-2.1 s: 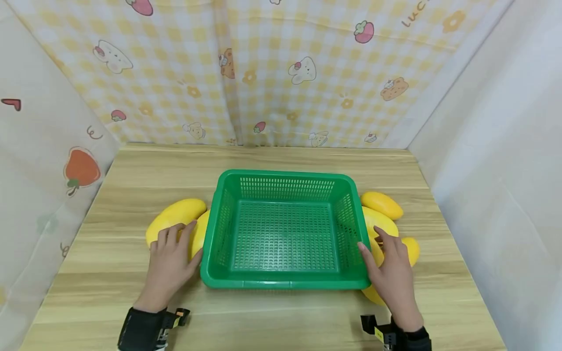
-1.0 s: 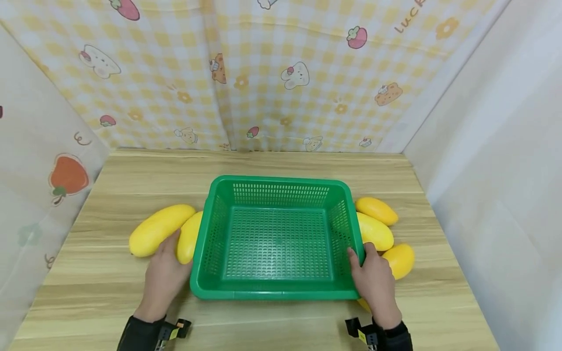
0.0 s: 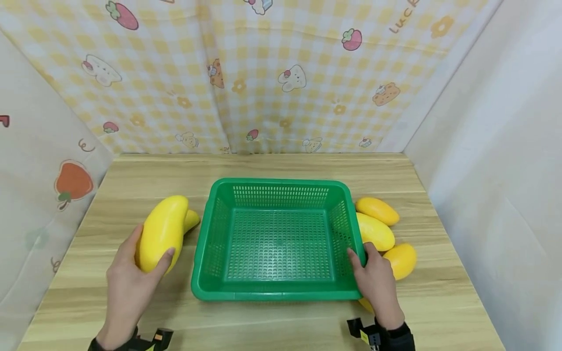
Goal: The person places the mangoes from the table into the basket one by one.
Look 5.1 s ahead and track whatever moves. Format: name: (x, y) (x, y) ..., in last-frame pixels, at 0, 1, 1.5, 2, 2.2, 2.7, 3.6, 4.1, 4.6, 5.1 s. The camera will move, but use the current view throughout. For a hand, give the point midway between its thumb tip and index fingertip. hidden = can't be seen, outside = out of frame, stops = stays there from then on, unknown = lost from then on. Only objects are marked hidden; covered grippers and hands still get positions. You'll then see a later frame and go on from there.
large yellow mango: (163, 233) (210, 205) (228, 202) (248, 200) (256, 199) (264, 206) (263, 212) stops
left hand: (151, 239) (197, 210) (215, 206) (236, 203) (243, 201) (256, 205) (260, 212) stops

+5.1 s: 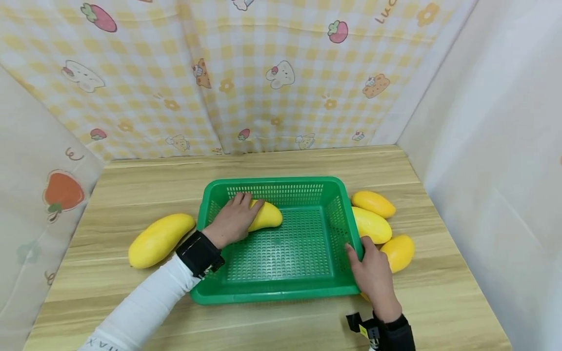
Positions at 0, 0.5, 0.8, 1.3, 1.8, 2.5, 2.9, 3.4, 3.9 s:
large yellow mango: (160, 240) (160, 240) (160, 240) (160, 240) (160, 240) (161, 232) (164, 227) (171, 224) (161, 229)
left hand: (253, 215) (250, 213) (239, 207) (204, 197) (166, 216) (155, 238) (149, 246) (151, 239) (145, 232)

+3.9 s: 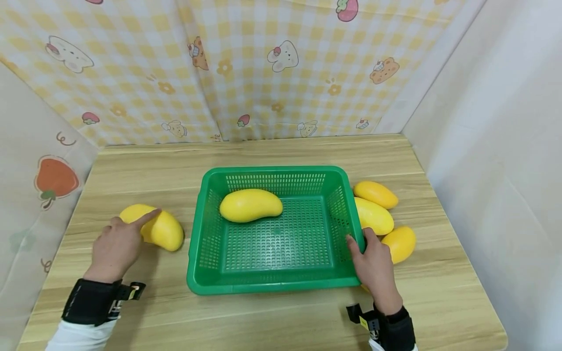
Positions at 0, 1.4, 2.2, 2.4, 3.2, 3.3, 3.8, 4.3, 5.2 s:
large yellow mango: (154, 227) (147, 216) (160, 174) (179, 167) (265, 181) (271, 181) (295, 187) (313, 196) (312, 204)
left hand: (141, 223) (143, 212) (156, 166) (173, 160) (265, 177) (270, 178) (295, 186) (314, 195) (322, 201)

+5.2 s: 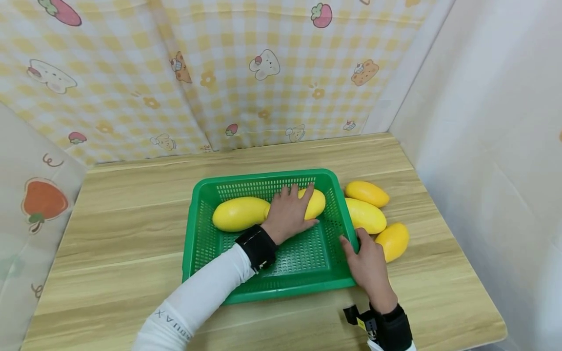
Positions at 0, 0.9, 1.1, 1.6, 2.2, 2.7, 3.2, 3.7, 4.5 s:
left hand: (313, 203) (312, 209) (310, 209) (307, 211) (305, 214) (296, 217) (267, 207) (213, 209) (190, 236)

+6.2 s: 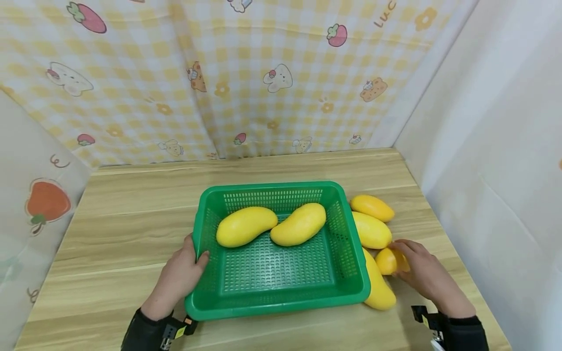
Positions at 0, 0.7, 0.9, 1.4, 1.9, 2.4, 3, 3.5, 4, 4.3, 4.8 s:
right hand: (391, 262) (392, 261) (391, 261) (392, 264) (392, 267) (392, 265) (391, 266) (396, 262) (390, 249) (408, 248) (393, 257)

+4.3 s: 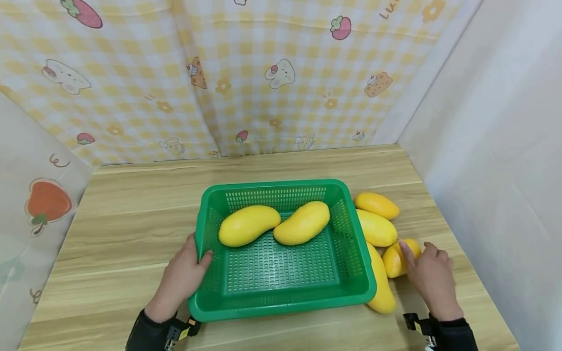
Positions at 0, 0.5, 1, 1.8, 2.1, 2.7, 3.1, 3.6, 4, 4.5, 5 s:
small orange-yellow mango: (401, 257) (399, 255) (417, 249) (406, 223) (378, 217) (312, 222) (286, 237) (271, 245) (258, 247) (250, 250) (246, 252)
right hand: (415, 247) (399, 256) (421, 245) (409, 217) (376, 211) (310, 221) (284, 238) (268, 247) (255, 252) (248, 257) (243, 256)

